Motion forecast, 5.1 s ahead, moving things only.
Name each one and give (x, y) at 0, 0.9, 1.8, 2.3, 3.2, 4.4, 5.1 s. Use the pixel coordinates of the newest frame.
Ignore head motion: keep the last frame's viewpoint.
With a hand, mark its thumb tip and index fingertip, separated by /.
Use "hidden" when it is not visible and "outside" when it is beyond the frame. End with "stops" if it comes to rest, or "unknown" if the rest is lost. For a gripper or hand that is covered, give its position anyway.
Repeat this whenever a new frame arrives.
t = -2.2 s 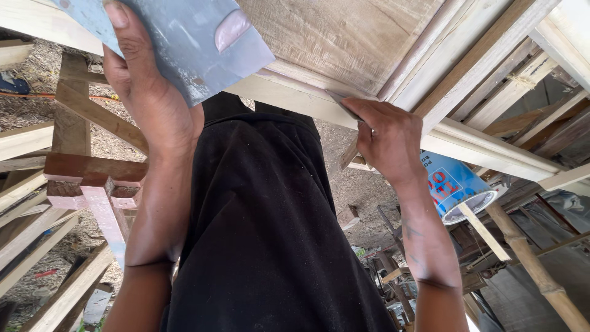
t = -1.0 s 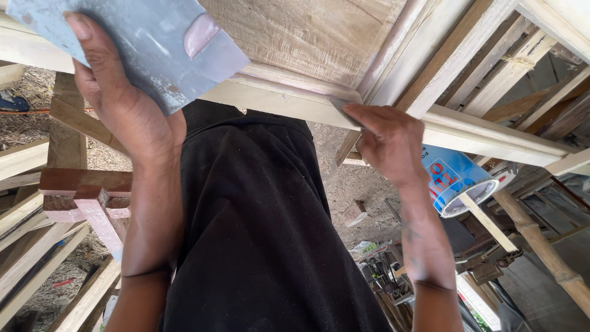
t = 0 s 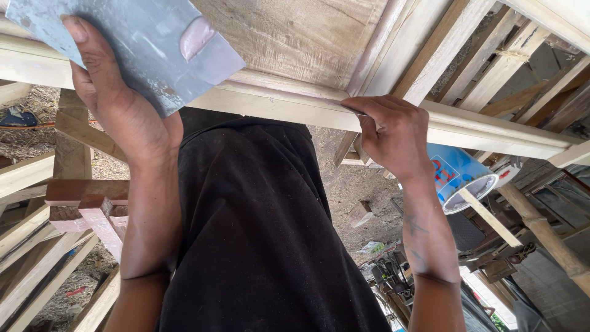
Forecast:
large metal scraper plate with pink filler: (140, 41) (134, 50) (307, 85) (310, 122) outside (391, 65) outside
small metal putty scraper: (358, 111) (356, 115) (373, 174) (401, 143) (305, 222) (309, 181) (359, 121)
left hand: (78, 47)/(101, 11) (74, 57)/(103, 24) (267, 93)/(292, 57) (267, 150)/(294, 79) outside (394, 62)/(344, 78) outside
right hand: (366, 112)/(347, 101) (359, 111)/(351, 105) (355, 196)/(370, 202) (375, 153)/(389, 156) (297, 221)/(319, 199) (285, 197)/(294, 189) (331, 125)/(358, 118)

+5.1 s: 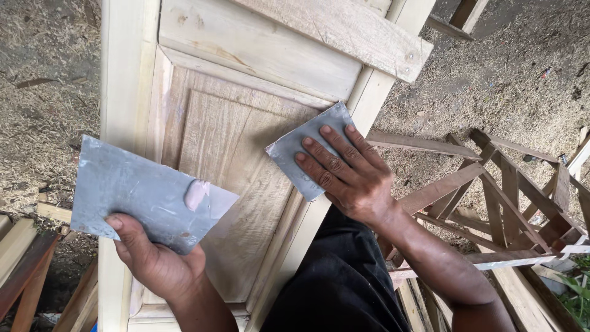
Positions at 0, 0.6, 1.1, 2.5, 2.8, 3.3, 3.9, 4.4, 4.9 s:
large metal scraper plate with pink filler: (146, 196) (147, 197) (154, 200) (176, 205) (174, 205) (170, 201) (217, 203) (170, 243) (225, 305)
small metal putty scraper: (312, 150) (315, 143) (325, 139) (346, 129) (347, 128) (346, 145) (351, 277) (276, 206) (258, 128)
left hand: (112, 230)/(121, 190) (115, 230)/(117, 193) (124, 232)/(127, 196) (152, 231)/(146, 198) (154, 230)/(145, 199) (140, 233)/(140, 194) (189, 242)/(216, 197) (159, 277)/(171, 238) (230, 312)/(213, 317)
right hand: (305, 177)/(299, 161) (312, 174)/(300, 150) (326, 163)/(313, 134) (347, 155)/(338, 120) (346, 157)/(338, 118) (363, 170)/(348, 140) (369, 289)/(363, 304) (290, 203)/(265, 204) (261, 117)/(259, 125)

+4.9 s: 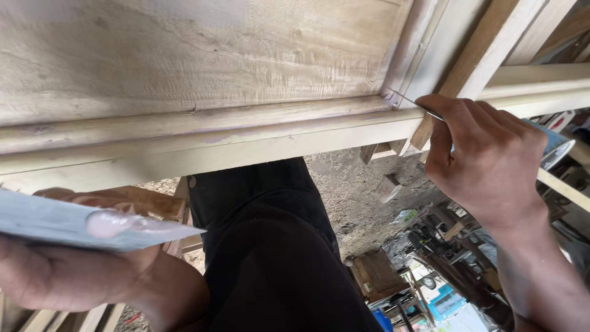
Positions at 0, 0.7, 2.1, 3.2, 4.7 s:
large metal scraper plate with pink filler: (74, 223) (100, 214) (224, 120) (131, 141) (409, 199)
small metal putty scraper: (417, 104) (409, 109) (413, 116) (408, 101) (508, 262)
left hand: (89, 243)/(6, 233) (160, 217)/(25, 224) (186, 153)/(205, 120) (85, 182)/(107, 124) (395, 233)/(374, 203)
right hand: (450, 114)/(431, 110) (450, 119)/(422, 112) (439, 125)/(426, 117) (428, 100)/(413, 94) (489, 268)/(510, 261)

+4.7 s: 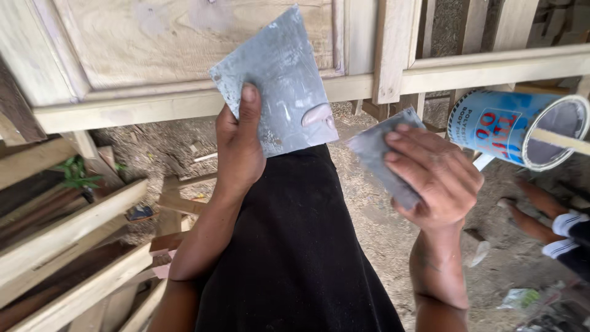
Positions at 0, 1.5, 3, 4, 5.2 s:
large metal scraper plate with pink filler: (278, 85) outside outside outside outside
small metal putty scraper: (392, 155) (377, 37) (359, 14) (346, 30) (364, 6)
left hand: (248, 88)/(269, 101) outside outside outside outside
right hand: (380, 165)/(391, 152) (381, 53)/(390, 38) (357, 44)/(367, 21) (334, 48)/(350, 21) (350, 20)/outside

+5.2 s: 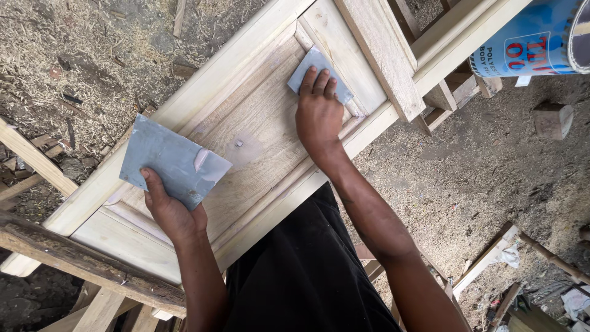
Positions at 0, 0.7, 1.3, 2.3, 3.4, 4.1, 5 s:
large metal scraper plate with pink filler: (171, 160) (175, 159) (175, 164) (197, 135) (230, 109) (242, 81) (172, 106)
small metal putty scraper: (318, 76) (307, 81) (307, 62) (375, 98) (362, 135) (325, 159) (305, 112)
left hand: (142, 174)/(153, 156) (147, 174)/(156, 157) (146, 178)/(155, 159) (167, 149)/(176, 126) (204, 132)/(218, 102) (228, 104)/(227, 89) (146, 135)/(152, 105)
right hand: (313, 91)/(316, 68) (302, 100)/(302, 76) (316, 78)/(314, 57) (376, 107)/(372, 94) (348, 149)/(352, 144) (328, 176)/(313, 171) (318, 123)/(294, 123)

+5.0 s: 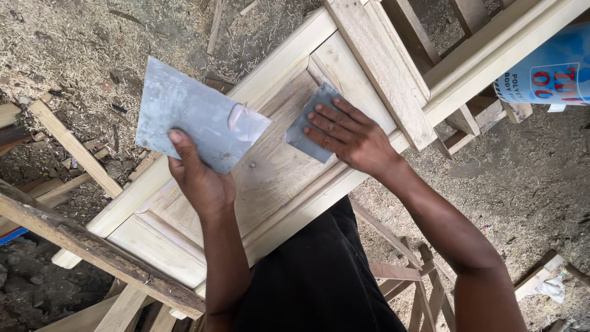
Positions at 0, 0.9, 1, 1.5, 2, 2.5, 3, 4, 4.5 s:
large metal scraper plate with pink filler: (196, 115) (194, 154) (195, 155) (197, 155) (199, 151) (202, 155) (187, 171) (123, 240) (171, 256)
small metal putty scraper: (316, 123) (297, 108) (301, 109) (314, 115) (327, 126) (336, 134) (319, 173) (210, 91) (178, 79)
left hand: (173, 138)/(181, 114) (172, 168)/(181, 151) (173, 169)/(182, 152) (176, 168)/(184, 151) (176, 165)/(185, 146) (179, 170)/(190, 148) (164, 200)/(181, 162) (112, 269)/(132, 237) (165, 279)/(168, 253)
right hand: (328, 133)/(305, 132) (315, 134)/(289, 119) (318, 137)/(292, 121) (335, 134)/(307, 124) (348, 140)/(320, 135) (357, 140)/(330, 132) (326, 183)/(314, 166) (218, 96)/(208, 86) (182, 68)/(173, 71)

